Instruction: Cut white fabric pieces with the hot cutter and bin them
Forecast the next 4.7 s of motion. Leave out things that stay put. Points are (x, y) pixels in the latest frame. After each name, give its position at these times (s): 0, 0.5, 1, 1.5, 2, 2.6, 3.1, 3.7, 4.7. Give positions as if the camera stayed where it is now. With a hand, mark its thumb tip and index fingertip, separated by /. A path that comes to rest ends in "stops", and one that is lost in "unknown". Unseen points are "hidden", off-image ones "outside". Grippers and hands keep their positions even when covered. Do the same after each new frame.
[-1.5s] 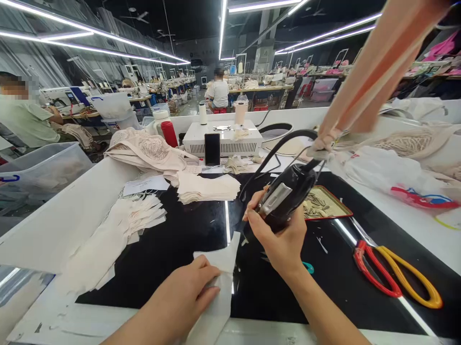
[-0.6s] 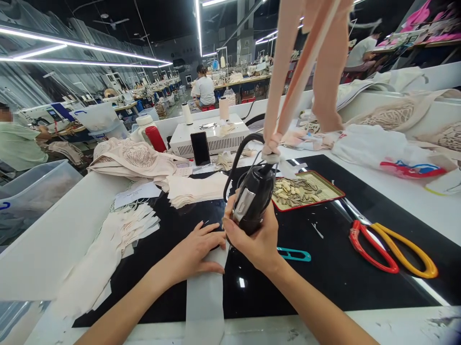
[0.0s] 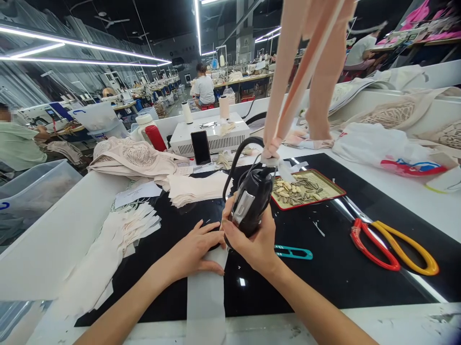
black handheld hot cutter: (251, 202) (255, 207) (256, 209) (251, 213) (254, 209) (261, 209) (260, 213) (282, 222) (228, 199)
white fabric piece: (206, 293) (206, 295) (207, 299) (207, 299) (207, 298) (202, 310) (189, 298) (194, 297) (196, 300)
left hand: (224, 278)/(228, 249) (224, 278)/(230, 247) (224, 278)/(232, 240) (226, 280)/(234, 241) (225, 280)/(231, 245) (197, 276)/(214, 272) (194, 254)/(212, 251) (204, 247)/(214, 250) (203, 252)/(213, 256)
right hand: (220, 220)/(238, 209) (221, 224)/(235, 208) (222, 228)/(234, 212) (220, 233)/(233, 213) (221, 228)/(234, 211) (222, 228)/(238, 208) (229, 229)/(242, 207) (244, 238)/(253, 215) (204, 213)/(216, 194)

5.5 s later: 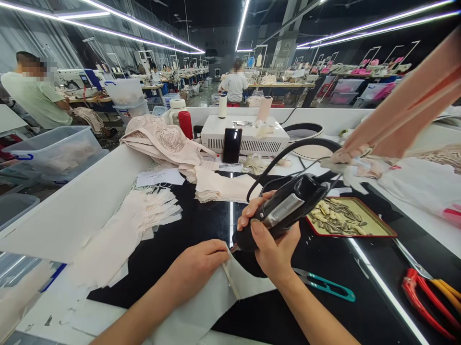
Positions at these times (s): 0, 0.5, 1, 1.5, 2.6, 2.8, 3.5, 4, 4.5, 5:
black handheld hot cutter: (285, 209) (285, 210) (297, 216) (324, 220) (298, 224) (296, 225) (307, 231) (355, 239) (367, 256) (360, 252)
white fabric piece: (212, 299) (212, 300) (211, 299) (212, 297) (219, 302) (218, 302) (220, 303) (229, 293) (196, 283) (197, 286)
left hand: (220, 258)/(233, 259) (220, 260)/(231, 261) (220, 259)/(231, 261) (217, 259)/(231, 260) (226, 273)/(241, 274) (224, 274)/(239, 275) (227, 276)/(239, 276) (223, 276)/(247, 278) (233, 284)/(254, 289) (233, 289)/(254, 294)
right hand: (247, 215)/(265, 200) (246, 217)/(262, 206) (255, 225)/(271, 216) (276, 229)/(295, 210) (256, 234)/(279, 218) (255, 235)/(277, 219) (265, 239)/(286, 225) (302, 249)/(326, 228) (311, 260)/(336, 241) (303, 258)/(329, 238)

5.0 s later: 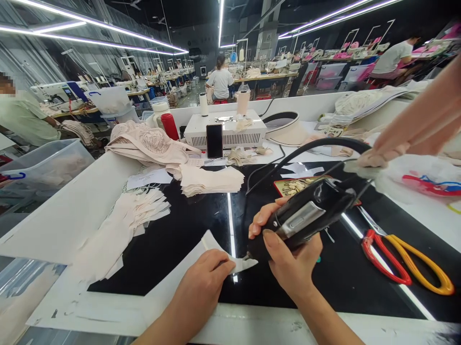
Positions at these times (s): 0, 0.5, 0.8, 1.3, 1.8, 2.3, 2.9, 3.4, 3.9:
black handheld hot cutter: (306, 216) (304, 221) (301, 221) (294, 219) (284, 215) (277, 212) (293, 206) (349, 188) (349, 188)
white fabric piece: (187, 269) (186, 271) (186, 271) (186, 271) (185, 271) (185, 273) (199, 284) (193, 291) (201, 287)
left hand: (219, 268)/(237, 270) (221, 269)/(240, 267) (220, 270)/(239, 268) (221, 271)/(240, 268) (221, 272)/(239, 269) (214, 273)/(237, 267) (205, 249)/(217, 248) (218, 246)/(219, 255) (213, 255)/(211, 251)
right hand: (257, 225)/(278, 206) (259, 233)/(274, 212) (260, 232)/(275, 211) (254, 230)/(269, 211) (245, 223)/(262, 207) (239, 221)/(257, 204) (246, 224)/(267, 203) (267, 267)/(262, 265) (224, 245)/(218, 242)

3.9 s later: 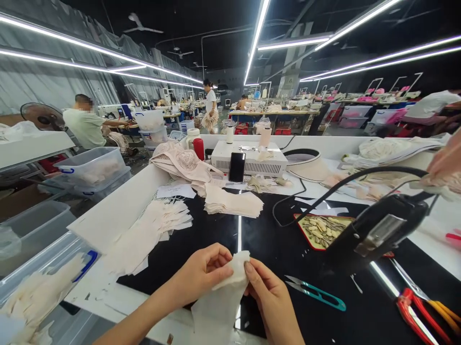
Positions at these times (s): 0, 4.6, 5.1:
white fabric piece: (220, 300) (211, 285) (207, 284)
left hand: (234, 270)/(231, 267) (217, 270)/(197, 285) unknown

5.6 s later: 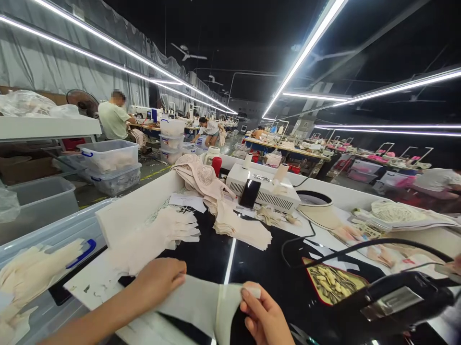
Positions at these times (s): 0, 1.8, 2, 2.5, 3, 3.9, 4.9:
black handheld hot cutter: (393, 307) (400, 314) (395, 308) (358, 331) (339, 332) (322, 326) (314, 323)
white fabric piece: (205, 306) (198, 288) (199, 287) (206, 293) (202, 292) stops
left hand: (179, 276)/(179, 284) (220, 325)/(232, 320) (223, 329)/(233, 324) outside (232, 342)/outside (237, 333)/(235, 337) (232, 331)/(237, 344)
right hand: (241, 287)/(243, 291) (358, 306)/(388, 280) (345, 300)/(371, 274) (320, 334)/(328, 291) (302, 344)/(307, 297) (290, 330)/(298, 291) (287, 323)/(296, 292)

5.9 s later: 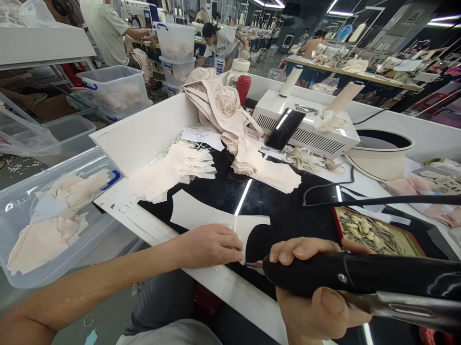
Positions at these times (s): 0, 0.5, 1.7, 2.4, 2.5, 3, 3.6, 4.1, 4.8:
black handheld hot cutter: (371, 282) (374, 282) (376, 278) (374, 278) (373, 278) (376, 287) (456, 255) (417, 232) (415, 233)
white fabric piece: (212, 218) (212, 218) (212, 218) (212, 218) (212, 218) (212, 217) (205, 222) (204, 226) (202, 226)
left hand: (239, 256)/(242, 261) (239, 256)/(241, 261) (239, 257)/(242, 262) (238, 257)/(244, 264) (239, 256)/(243, 263) (234, 261)/(243, 254) (248, 255)/(255, 256) (258, 248)/(264, 237) (255, 243)/(263, 239)
right hand: (327, 279)/(351, 243) (326, 277)/(351, 242) (330, 276)/(349, 239) (329, 274)/(341, 237) (326, 273)/(349, 242) (321, 273)/(347, 243) (378, 235)/(410, 224) (354, 224)/(378, 210) (351, 227)/(380, 214)

